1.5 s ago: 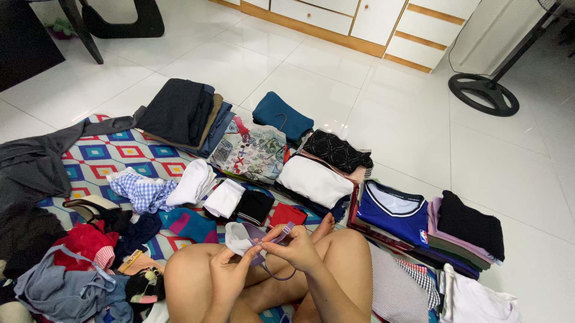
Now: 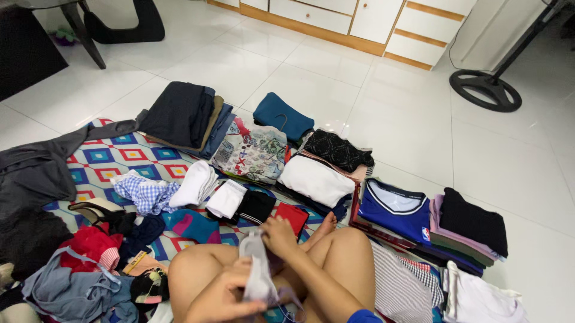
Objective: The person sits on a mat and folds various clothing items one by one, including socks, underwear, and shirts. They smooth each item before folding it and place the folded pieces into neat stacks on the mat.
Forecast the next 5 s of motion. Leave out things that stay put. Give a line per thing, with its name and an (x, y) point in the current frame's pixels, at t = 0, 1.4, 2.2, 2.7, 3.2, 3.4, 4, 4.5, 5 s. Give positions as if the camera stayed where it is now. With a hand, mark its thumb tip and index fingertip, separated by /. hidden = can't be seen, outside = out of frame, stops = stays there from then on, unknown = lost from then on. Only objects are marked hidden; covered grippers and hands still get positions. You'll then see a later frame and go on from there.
pale lavender bra: (259, 269) (265, 239) (292, 285) (144, 181) (159, 173) (161, 172) (177, 164) stops
navy blue underwear: (144, 235) (144, 235) (144, 235) (144, 235) (144, 235) (144, 235) (144, 235) (138, 234) (211, 228)
left hand: (263, 310)/(264, 295) (269, 270)/(266, 269) (270, 299)/(275, 276) (137, 197)/(134, 190) unknown
right hand: (265, 236)/(260, 230) (273, 255)/(267, 241) (298, 239)/(291, 242) (265, 260)/(259, 264) (259, 267)/(257, 272) (259, 264)/(256, 269) (262, 262)/(259, 266) (259, 276)/(255, 278) (249, 249)/(250, 219)

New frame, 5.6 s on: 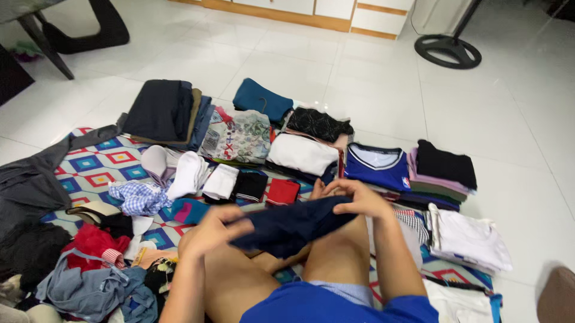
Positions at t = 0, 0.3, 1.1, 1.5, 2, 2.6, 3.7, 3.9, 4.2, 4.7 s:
navy blue underwear: (289, 224) (285, 197) (274, 221) (276, 225) (255, 234) (264, 197) (268, 184) (257, 178) (253, 179) (249, 180)
left hand: (247, 226)/(246, 222) (223, 177)/(232, 177) (279, 212)/(272, 204) (259, 229)/(254, 226) (267, 229)/(275, 232) (239, 230)/(233, 216) (220, 165)/(215, 157) (195, 154)/(201, 153) (201, 167)/(188, 158) (178, 157)/(163, 158)
right hand: (333, 210)/(326, 194) (345, 185)/(343, 177) (280, 186)/(280, 181) (292, 199)/(285, 184) (269, 223)/(264, 221) (302, 210)/(297, 202) (328, 172)/(333, 165) (319, 177)/(327, 166) (318, 171)/(321, 158) (319, 152)/(326, 142)

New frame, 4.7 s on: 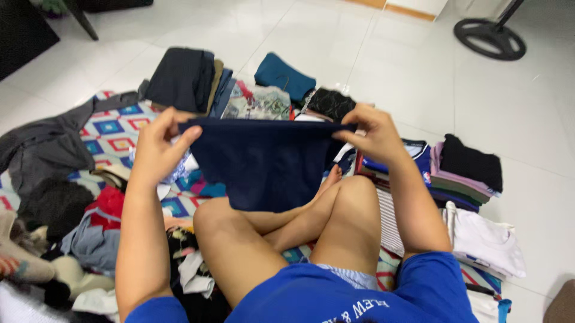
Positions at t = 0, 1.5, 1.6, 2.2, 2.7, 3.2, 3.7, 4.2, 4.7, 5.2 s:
navy blue underwear: (265, 160) (219, 246) (221, 252) (220, 238) (212, 241) (228, 258) (230, 250) (219, 246) (218, 242) (219, 236)
left hand: (198, 132)/(184, 132) (189, 236)/(183, 233) (190, 229)/(185, 226) (237, 277)/(231, 268) (235, 280)/(229, 270) (206, 310)/(210, 302) (231, 297)/(219, 288) (169, 255)/(165, 255) (169, 253)/(165, 240) (181, 244)/(177, 226)
right hand: (336, 138)/(344, 128) (237, 232)/(232, 223) (218, 251)/(208, 235) (258, 278)/(238, 268) (247, 267)/(234, 260) (277, 253)/(265, 255) (253, 222)/(249, 219) (255, 214)/(252, 219) (253, 208)/(256, 213) (245, 215)/(249, 200)

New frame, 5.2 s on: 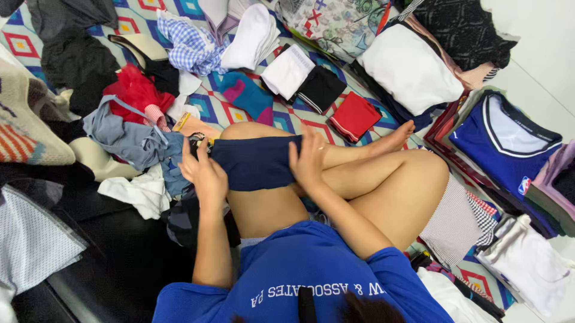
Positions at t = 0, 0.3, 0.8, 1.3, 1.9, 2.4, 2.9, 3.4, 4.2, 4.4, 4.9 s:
navy blue underwear: (256, 162) (263, 158) (267, 140) (256, 131) (258, 137) (264, 146) (259, 161) (255, 152) (298, 158) (329, 139) (329, 96)
left hand: (215, 159)/(212, 139) (264, 152)/(261, 135) (286, 124)/(280, 121) (266, 96)/(263, 87) (245, 168)/(244, 155) (243, 177)/(247, 153) (247, 186)/(246, 172) (230, 140)/(225, 146) (297, 140)/(286, 125) (325, 108)/(318, 92) (304, 75)/(316, 48)
right hand: (291, 145)/(301, 129) (261, 170)/(265, 143) (290, 170)/(287, 179) (298, 129)/(298, 134) (283, 155)/(277, 146) (285, 179)/(280, 159) (287, 183)/(284, 176) (271, 130)/(272, 132) (305, 150)/(313, 115) (330, 127)/(332, 117) (336, 81)/(336, 79)

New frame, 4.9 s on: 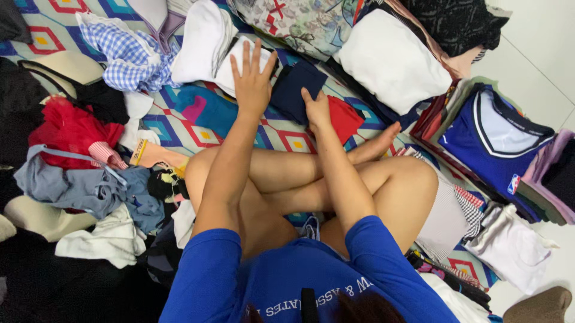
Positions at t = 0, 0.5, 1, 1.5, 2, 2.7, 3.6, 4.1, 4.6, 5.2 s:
navy blue underwear: (298, 90) (295, 76) (292, 73) (299, 71) stops
white sock: (136, 114) (136, 114) (136, 114) (136, 114) (136, 114) (136, 103) (136, 159) (172, 169) (119, 162) (203, 244)
small denim-blue garment: (144, 202) (144, 202) (144, 202) (118, 214) (124, 204) (136, 247) stops
small dark gray garment: hidden hidden hidden hidden hidden hidden hidden (143, 185) (128, 236) outside
left hand: (266, 83)/(275, 53) (289, 82)/(291, 65) (300, 112)/(301, 84) (151, 214)/(121, 216) (180, 192)/(165, 191) (157, 117)/(137, 118) (136, 160)/(130, 162) (175, 159)/(165, 152) (120, 168)/(115, 177) (191, 233)/(195, 234)
right hand: (304, 85)/(304, 80) (293, 83)/(300, 77) (299, 100)/(307, 86) (287, 140)/(285, 137) (284, 156)/(282, 152) (287, 153)/(288, 150) (280, 168)/(278, 166) (253, 193)/(249, 191) (221, 213)/(218, 209) (212, 240)/(202, 220)

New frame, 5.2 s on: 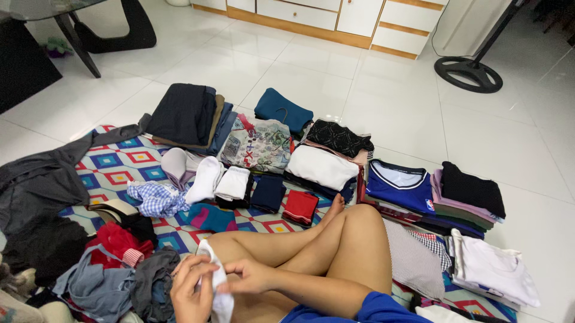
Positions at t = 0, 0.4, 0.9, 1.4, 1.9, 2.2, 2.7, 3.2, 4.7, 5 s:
white sock: (217, 283) (230, 287) (247, 243) (239, 248) (245, 246) (240, 231) (257, 217) (264, 219) (197, 309) (191, 301)
left hand: (207, 269)/(211, 265) (224, 265)/(224, 256) (245, 265)/(236, 247) (249, 260)/(236, 228) (241, 264)/(206, 228) (233, 248)/(190, 218) (233, 229)/(202, 205) (236, 230)/(211, 208) outside outside
right hand: (222, 290)/(212, 278) (236, 263)/(231, 260) (257, 235)/(251, 227) (250, 264)/(244, 225) (278, 245)/(279, 241) (296, 210)/(295, 206) (316, 193)/(312, 190) (323, 193)/(318, 190) outside/(201, 309) outside/(195, 303)

